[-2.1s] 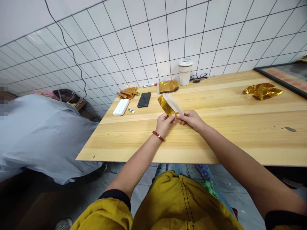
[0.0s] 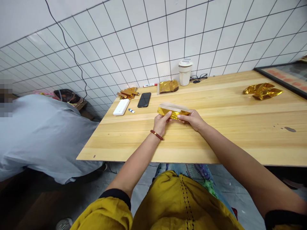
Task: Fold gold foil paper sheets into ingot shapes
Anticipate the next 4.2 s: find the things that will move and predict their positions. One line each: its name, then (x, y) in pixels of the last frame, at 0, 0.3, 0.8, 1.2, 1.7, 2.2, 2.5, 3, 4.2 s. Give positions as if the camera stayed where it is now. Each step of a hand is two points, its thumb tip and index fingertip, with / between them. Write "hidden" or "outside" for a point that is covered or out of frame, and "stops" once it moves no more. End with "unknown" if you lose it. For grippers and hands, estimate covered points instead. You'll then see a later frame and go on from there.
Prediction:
left hand: (173, 112)/(171, 113) (179, 116)/(175, 115) (174, 113)/(172, 112) (172, 111)/(170, 112) (170, 108)/(171, 112) (172, 111)/(172, 111) (174, 112)/(173, 111) (180, 116)/(175, 113) (182, 119)/(178, 117)

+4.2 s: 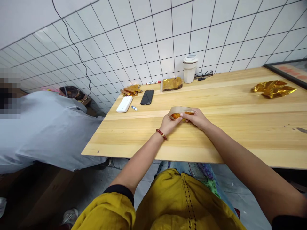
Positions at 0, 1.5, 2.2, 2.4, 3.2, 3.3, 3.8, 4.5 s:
gold foil paper sheet: (181, 112) (180, 113) (181, 113) (183, 113) (179, 111) (180, 110) (181, 110) (182, 106)
left hand: (185, 117)/(181, 115) (186, 119)/(183, 115) (187, 119)/(183, 113) (188, 121)/(185, 113) (176, 109)/(175, 110) (178, 111)/(176, 110) (184, 115)/(178, 111) (166, 101)/(174, 103)
right hand: (179, 115)/(180, 115) (179, 115)/(180, 115) (180, 115)/(178, 112) (181, 113)/(179, 111) (181, 113)/(181, 111) (181, 112)/(182, 111) (181, 111)/(184, 113) (184, 107)/(185, 110)

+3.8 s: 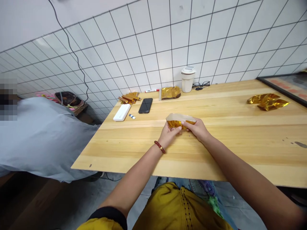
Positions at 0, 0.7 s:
left hand: (184, 128)/(177, 122) (166, 113)/(173, 114)

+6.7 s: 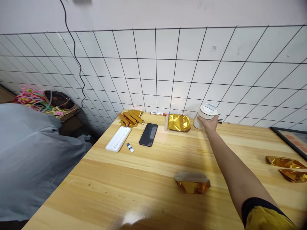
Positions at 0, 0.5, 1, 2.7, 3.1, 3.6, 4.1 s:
gold foil paper sheet: (192, 183) (192, 183) (192, 183) (202, 174) (201, 177) (204, 182) (201, 184)

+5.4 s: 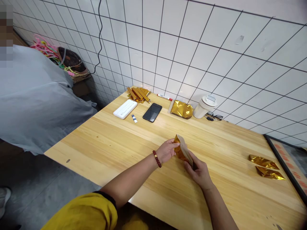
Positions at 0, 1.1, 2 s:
left hand: (182, 144)/(182, 143) (175, 140)/(179, 139) (182, 143)/(182, 144)
right hand: (186, 163)/(186, 150) (189, 162)/(184, 157) (193, 156)/(191, 154)

